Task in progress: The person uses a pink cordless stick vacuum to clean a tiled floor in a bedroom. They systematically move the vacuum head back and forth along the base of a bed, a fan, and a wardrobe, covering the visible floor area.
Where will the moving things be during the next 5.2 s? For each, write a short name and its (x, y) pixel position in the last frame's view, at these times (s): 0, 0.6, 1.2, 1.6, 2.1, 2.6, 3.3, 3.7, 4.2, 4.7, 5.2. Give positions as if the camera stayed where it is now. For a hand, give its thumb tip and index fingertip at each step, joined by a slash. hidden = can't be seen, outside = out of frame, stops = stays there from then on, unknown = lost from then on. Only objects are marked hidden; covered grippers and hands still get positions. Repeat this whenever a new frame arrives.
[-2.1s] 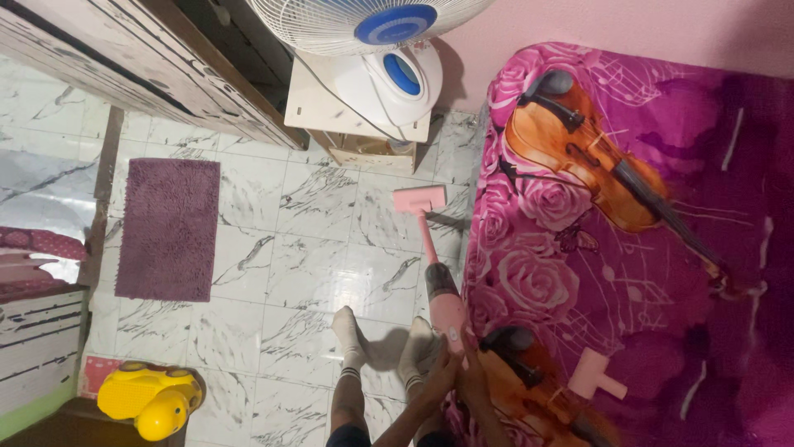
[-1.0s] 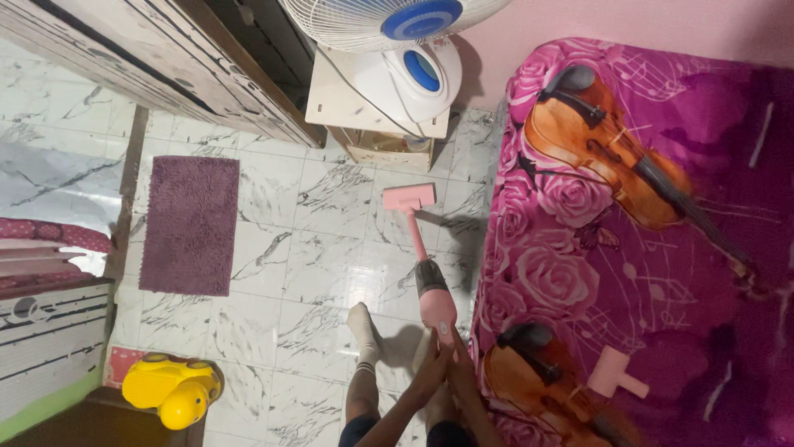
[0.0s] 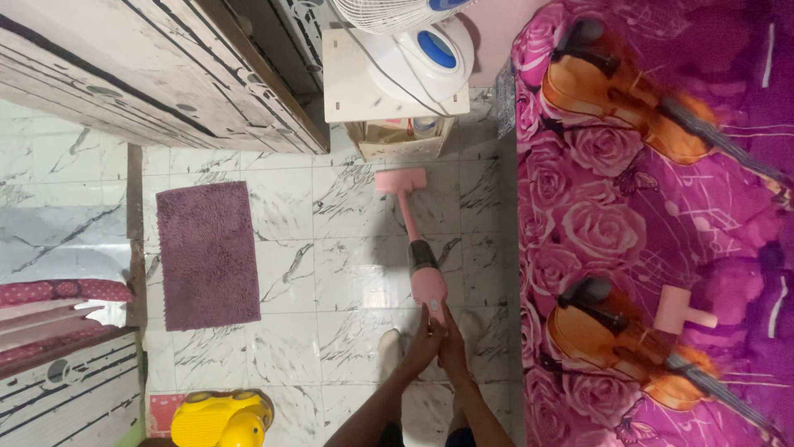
pink cordless stick vacuum: (421, 253) (430, 257) (391, 225) (386, 252) (368, 252) (354, 265) (349, 253) (329, 234) (309, 189) (309, 164) (304, 152)
door with tree-patterned wallpaper: (167, 75) (167, 75) (167, 75) (167, 75) (167, 75) (107, 73) outside outside outside outside outside
left hand: (445, 323)/(424, 301) (466, 319)/(442, 300) (414, 287)/(395, 270) (406, 319)/(388, 297) (281, 117)/(271, 93) outside (146, 264)/(119, 255) (117, 300)/(106, 300) (45, 355)/(33, 368) (300, 211)/(279, 197) (339, 167)/(324, 162)
right hand: (437, 324)/(445, 300) (456, 314)/(453, 301) (405, 286)/(407, 271) (397, 319)/(405, 302) (374, 324)/(384, 310) (368, 332)/(374, 319) (365, 324)/(371, 308) (345, 292)/(358, 277) (330, 237)/(344, 214) (338, 203)/(347, 186) (335, 190)/(338, 175)

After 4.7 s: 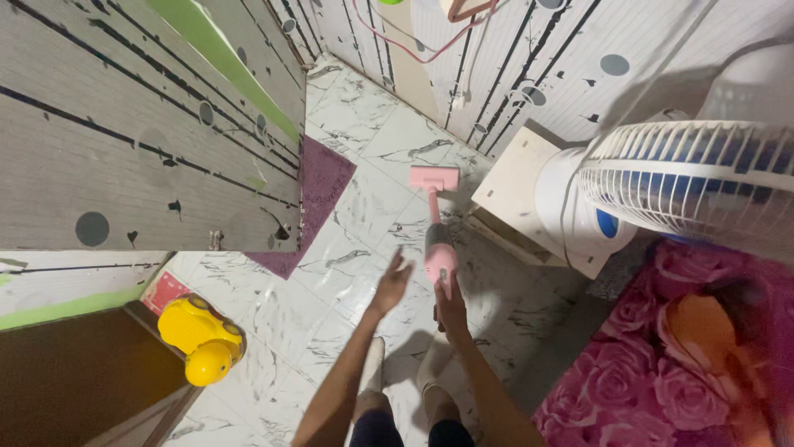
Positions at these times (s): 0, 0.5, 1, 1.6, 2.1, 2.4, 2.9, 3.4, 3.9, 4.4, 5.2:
pink cordless stick vacuum: (438, 233) (441, 221) (429, 190) (423, 197) (448, 191) (443, 220) (429, 186) (427, 215) (435, 198) (438, 189) (432, 199)
left hand: (408, 269)/(398, 242) (461, 256)/(450, 239) (458, 233)/(444, 218) (460, 239)/(450, 223) (464, 241)/(457, 228) (456, 263)/(446, 247) (423, 227)/(413, 203) (412, 261)/(406, 240) (414, 243)/(415, 239) (423, 233)/(420, 227) (414, 247)/(415, 238)
right hand: (440, 284)/(453, 270) (444, 270)/(452, 255) (444, 241)/(450, 227) (436, 249)/(447, 231) (465, 245)/(471, 234) (445, 299)/(455, 273) (408, 247)/(425, 235) (406, 274)/(417, 267) (417, 253)/(432, 248) (425, 240)/(436, 236) (431, 239)/(411, 253)

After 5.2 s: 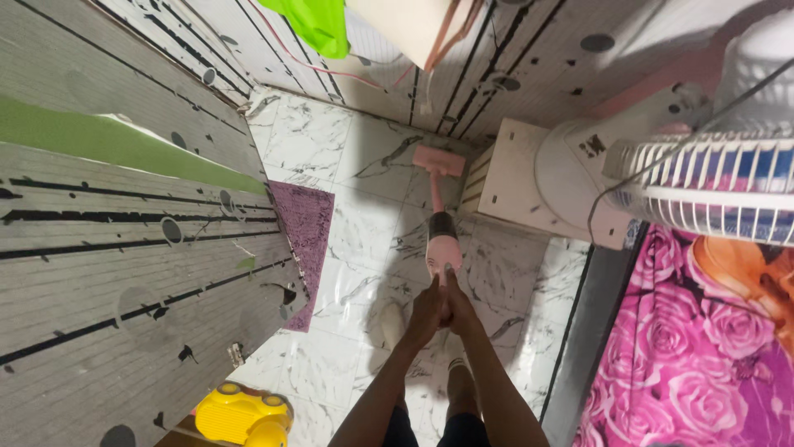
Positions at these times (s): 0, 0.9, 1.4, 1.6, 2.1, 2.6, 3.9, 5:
pink cordless stick vacuum: (440, 225) (436, 227) (415, 214) (420, 221) (406, 219) (397, 249) (372, 208) (375, 203)
left hand: (444, 287)/(437, 271) (449, 303)/(443, 285) (443, 274)/(434, 262) (455, 281)/(445, 270) (424, 263)/(421, 252) (416, 289)/(429, 281) (377, 307)/(390, 287) (379, 251)/(381, 238)
right hand: (455, 267)/(436, 283) (451, 276)/(447, 300) (441, 251)/(446, 280) (452, 262)/(458, 285) (429, 261)/(428, 265) (424, 289)/(420, 293) (398, 241)/(404, 248) (409, 230)/(416, 240)

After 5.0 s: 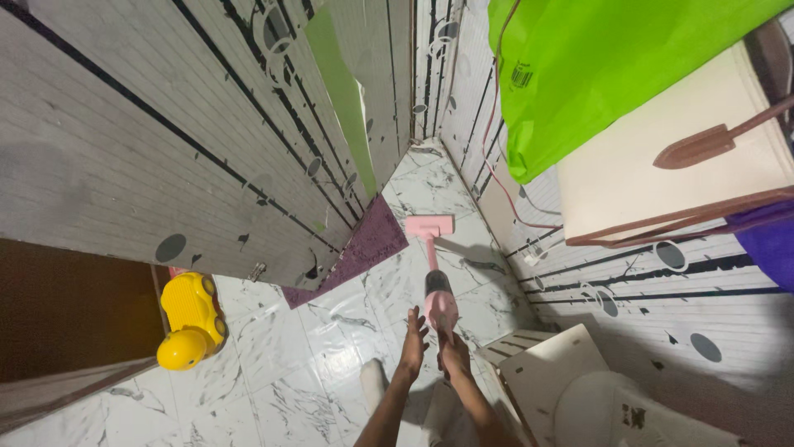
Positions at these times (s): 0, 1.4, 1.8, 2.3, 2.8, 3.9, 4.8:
pink cordless stick vacuum: (437, 282) (429, 196) (428, 214) (430, 191) (425, 264) (450, 310) (438, 308)
left hand: (408, 313)/(415, 308) (397, 264)/(406, 267) (409, 257)/(418, 260) (408, 250)/(415, 253) (415, 291)/(422, 288) (446, 360)/(447, 350) (431, 354)/(434, 346)
right hand: (439, 323)/(436, 336) (434, 230)/(435, 245) (433, 243)/(431, 271) (438, 222)/(436, 240) (430, 306)/(426, 325) (454, 352)/(450, 362) (426, 350)/(423, 359)

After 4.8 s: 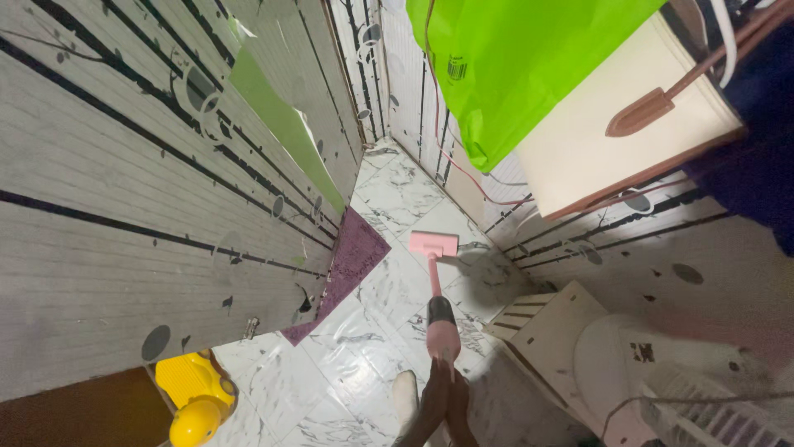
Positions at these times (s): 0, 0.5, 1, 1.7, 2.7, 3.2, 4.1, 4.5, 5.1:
pink cordless stick vacuum: (439, 309) (445, 278) (452, 311) (435, 321) (413, 259) (404, 256) (416, 266) (401, 239) (412, 260)
left hand: (446, 356)/(446, 346) (433, 354)/(437, 346) (442, 366)/(448, 366) (447, 368)/(451, 365) (395, 323)/(401, 318) (389, 320)/(397, 315) (405, 306)/(410, 300) (391, 303)/(395, 300) (391, 312)/(403, 309)
right hand: (440, 353)/(439, 362) (452, 317)/(445, 339) (454, 358)/(447, 370) (448, 368)/(444, 378) (428, 289)/(429, 305) (417, 291)/(424, 305) (436, 305)/(446, 316) (422, 264)/(432, 286) (435, 289)/(443, 311)

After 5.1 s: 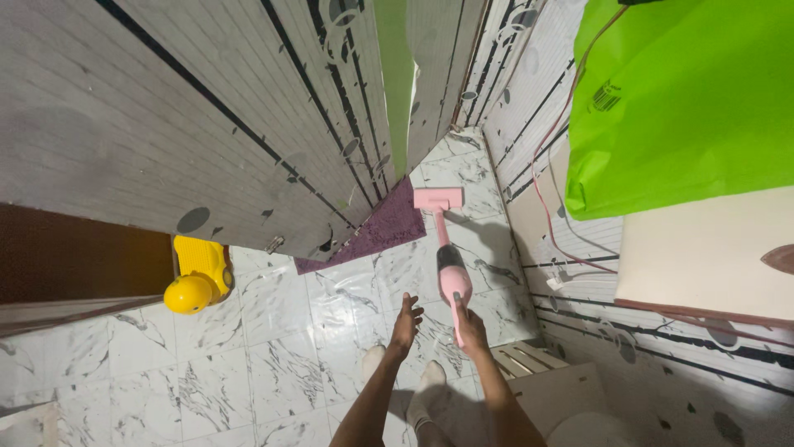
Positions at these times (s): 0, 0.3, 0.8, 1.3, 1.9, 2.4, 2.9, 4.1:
pink cordless stick vacuum: (449, 257) (447, 242) (446, 251) (453, 267) (451, 229) (465, 307) (458, 245) (403, 313)
door with tree-patterned wallpaper: (236, 122) (236, 122) (236, 122) (236, 122) (236, 122) (236, 122) (236, 122) (237, 96)
left hand: (405, 295)/(417, 296) (402, 305)/(417, 307) (403, 311)/(418, 312) (408, 322)/(424, 324) (410, 327)/(427, 329) (399, 330)/(418, 332) (377, 313)/(395, 317) (276, 270)/(256, 258)
right hand: (457, 296)/(453, 319) (456, 280)/(450, 298) (465, 288)/(450, 310) (469, 306)/(458, 329) (457, 266)/(455, 289) (462, 366)/(464, 345) (451, 282)/(444, 299) (384, 347)/(374, 362)

